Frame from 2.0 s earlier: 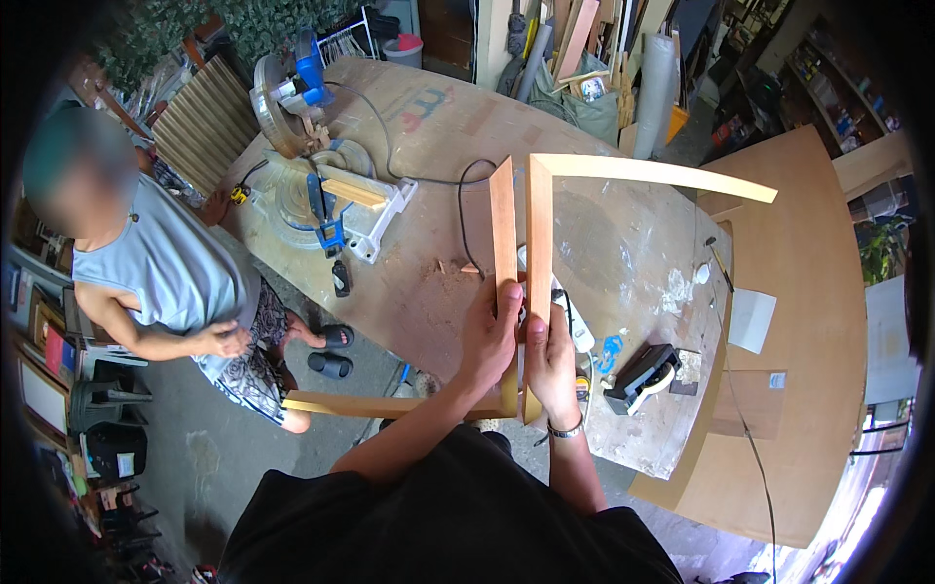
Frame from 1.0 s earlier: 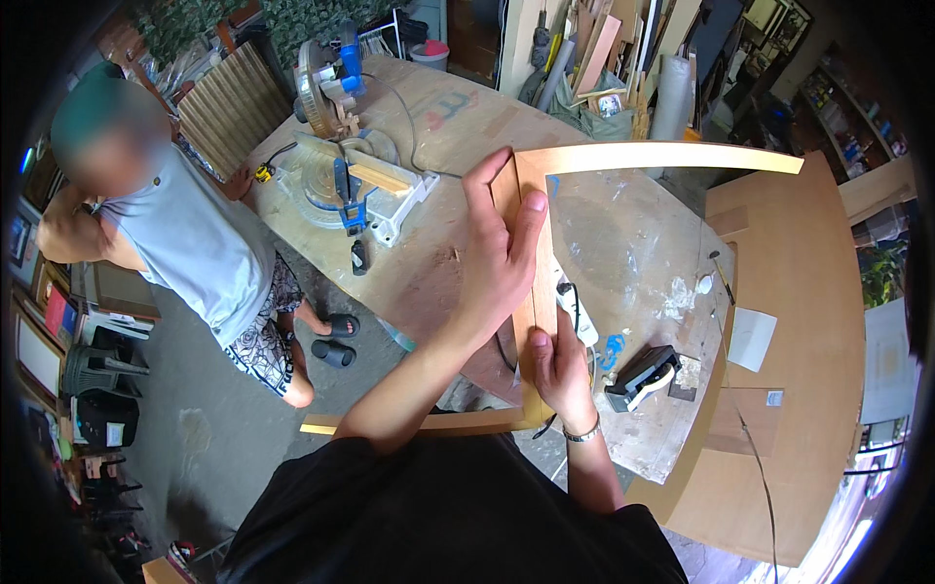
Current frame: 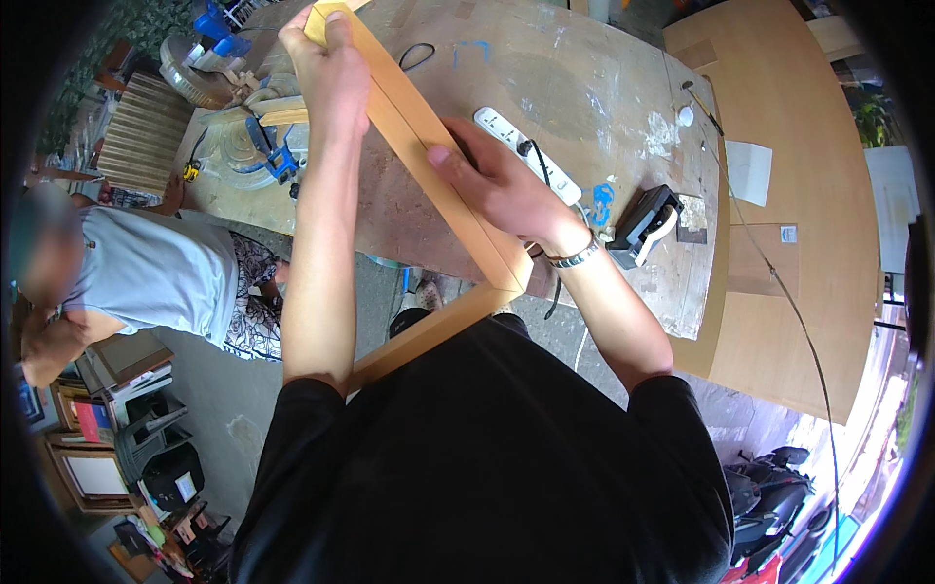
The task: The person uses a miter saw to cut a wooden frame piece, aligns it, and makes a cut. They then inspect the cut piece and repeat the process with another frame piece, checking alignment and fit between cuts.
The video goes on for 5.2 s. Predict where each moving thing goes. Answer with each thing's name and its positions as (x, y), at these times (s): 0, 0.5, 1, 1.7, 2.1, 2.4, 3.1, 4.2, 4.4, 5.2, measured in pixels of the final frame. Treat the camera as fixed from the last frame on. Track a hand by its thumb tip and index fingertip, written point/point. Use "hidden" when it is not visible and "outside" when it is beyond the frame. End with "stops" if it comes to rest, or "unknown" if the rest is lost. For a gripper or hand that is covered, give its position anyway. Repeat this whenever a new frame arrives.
L-shaped wooden frame piece: (351, 18) (360, 26) (362, 37) (365, 50) (363, 60) (369, 62) (379, 57) (393, 57) (404, 56) outside
L-shaped wooden frame piece: (500, 289) (491, 292) (490, 294) (493, 305) (497, 307) (489, 307) (459, 308) (490, 301) (498, 301) (556, 138)
left hand: (334, 15)/(318, 11) (339, 35)/(328, 34) (339, 48)/(327, 45) (344, 60)/(340, 54) (348, 72)/(341, 66) (358, 74)/(345, 65) (359, 71)/(349, 65) (368, 62)/(358, 61) (378, 59)/(367, 58) (501, 190)/(492, 173)
right hand: (430, 155)/(427, 140) (426, 154)/(428, 157) (425, 160)/(431, 168) (429, 182)/(433, 176) (429, 197)/(433, 187) (437, 205)/(441, 187) (417, 220)/(441, 193) (419, 192)/(448, 176) (432, 190)/(455, 178) (594, 65)/(601, 92)

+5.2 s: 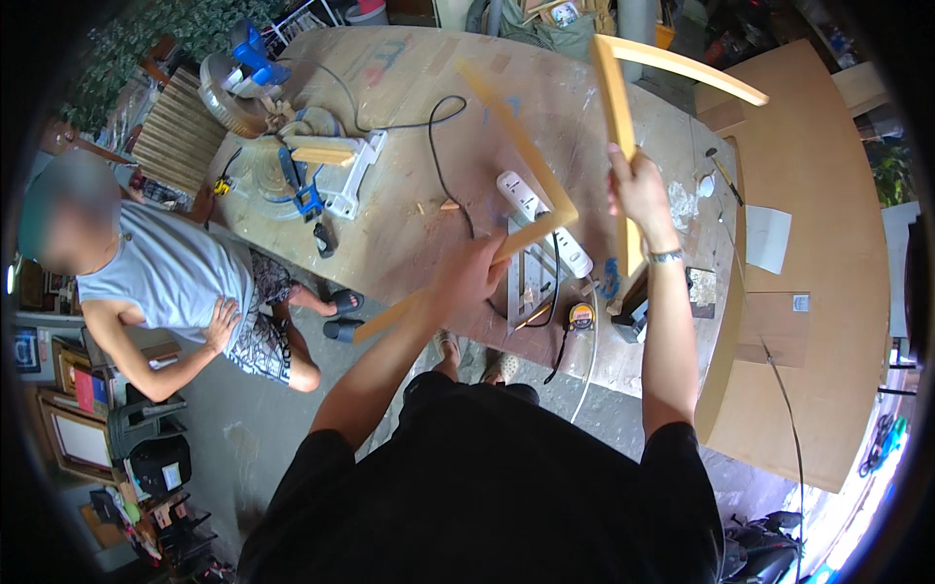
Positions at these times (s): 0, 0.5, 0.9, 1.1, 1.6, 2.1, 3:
L-shaped wooden frame piece: (606, 51) (652, 47) outside outside (437, 130) (461, 156) (402, 162)
L-shaped wooden frame piece: (565, 213) (585, 145) (569, 141) stops
left hand: (507, 263)/(500, 244) (553, 177)/(548, 167) (533, 132)/(576, 134) (460, 166)/(457, 151) (327, 275)/(320, 258) (314, 166)/(311, 152) (319, 185)/(323, 173)
right hand: (607, 143)/(613, 170) (652, 115)/(632, 145) (566, 126)/(581, 141) (460, 155)/(466, 112) (510, 246)/(521, 213) (468, 261)/(478, 268) (388, 247)/(395, 255)

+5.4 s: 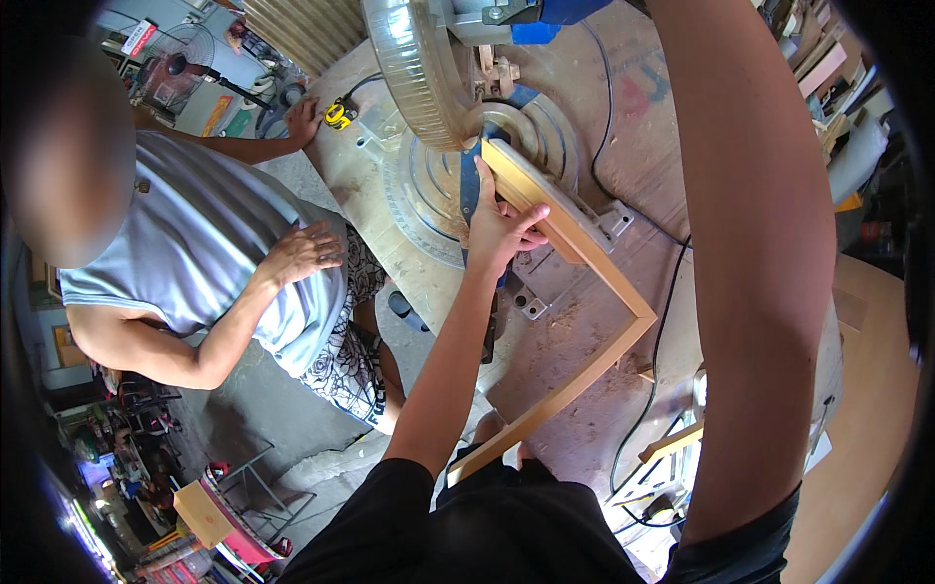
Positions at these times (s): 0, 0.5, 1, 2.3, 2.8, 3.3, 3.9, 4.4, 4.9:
L-shaped wooden frame piece: (643, 317) (648, 319) (636, 312) (648, 321) (641, 324) (653, 340) (629, 300) (624, 295) (654, 339)
blue miter saw head with clear blade guard: (453, 44) hidden hidden (470, 148) (446, 132) (413, 110) stops
short wooden block: (532, 215) (533, 219) (533, 221) (529, 219) (518, 228) stops
left hand: (544, 205)/(474, 167) (548, 208)/(485, 160) (548, 207)/(511, 191) (605, 286)/(558, 208) (590, 279)/(572, 222) stops

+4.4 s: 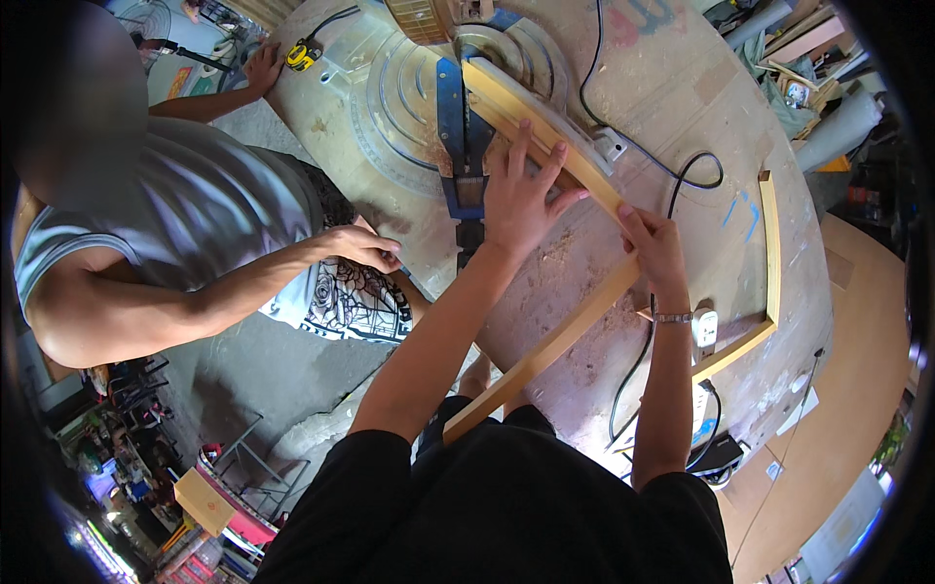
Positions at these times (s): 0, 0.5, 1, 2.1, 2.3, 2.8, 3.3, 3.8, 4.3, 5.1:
L-shaped wooden frame piece: (619, 212) (653, 252) (650, 256) (638, 240) stops
blue miter saw head with clear blade guard: (427, 18) (427, 18) outside (462, 71) (457, 65) (460, 71) (459, 68) (458, 66) (456, 49) outside
short wooden block: (517, 142) (523, 142) (520, 144) (505, 131) (503, 128) (505, 131) stops
left hand: (585, 195)/(571, 140) (586, 198)/(573, 140) (585, 200)/(578, 145) (568, 189)/(554, 155) (568, 186)/(554, 156) (569, 185)/(560, 166) (559, 187)/(556, 161) (562, 195)/(557, 143) (574, 195)/(559, 141) (558, 184)/(553, 130)
right hand: (620, 209)/(612, 218) outside unknown

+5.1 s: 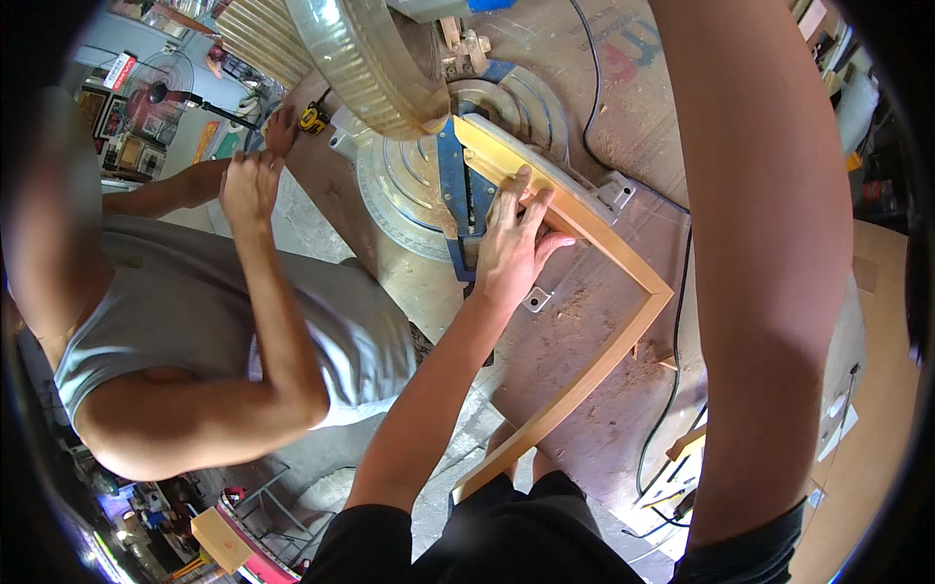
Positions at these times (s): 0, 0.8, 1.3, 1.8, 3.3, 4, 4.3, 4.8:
L-shaped wooden frame piece: (660, 293) (620, 253) (624, 256) (626, 258) (665, 299) (627, 263) (638, 271) (666, 300)
blue miter saw head with clear blade guard: (387, 44) (404, 69) (404, 69) (404, 69) (426, 64) (431, 100) (430, 116) (439, 117)
left hand: (567, 242)/(553, 183) (573, 250)/(557, 195) (574, 248)/(561, 196) (578, 256)/(567, 199) (586, 249)/(565, 186) (581, 251)/(564, 192) stops
right hand: outside (609, 264)/(622, 243) (611, 264)/(628, 257) (613, 271)/(630, 259) outside outside outside outside

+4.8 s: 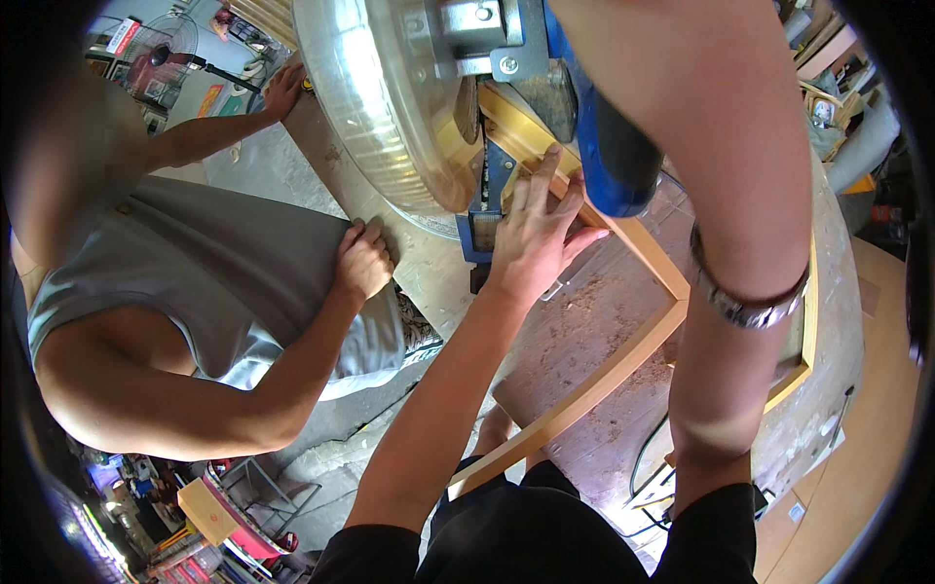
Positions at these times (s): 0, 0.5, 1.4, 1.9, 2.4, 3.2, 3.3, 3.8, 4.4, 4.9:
L-shaped wooden frame piece: (681, 298) (683, 302) (678, 296) (678, 294) (678, 292) (677, 293) (674, 290) (654, 271) (658, 273) (665, 279)
blue miter saw head with clear blade guard: (446, 73) (440, 56) outside outside outside outside outside (446, 14) (445, 76) (445, 84)
short wooden block: (532, 165) (531, 164) (528, 168) (524, 167) (528, 169) (522, 163) (516, 164) (520, 168) (512, 157) (511, 159)

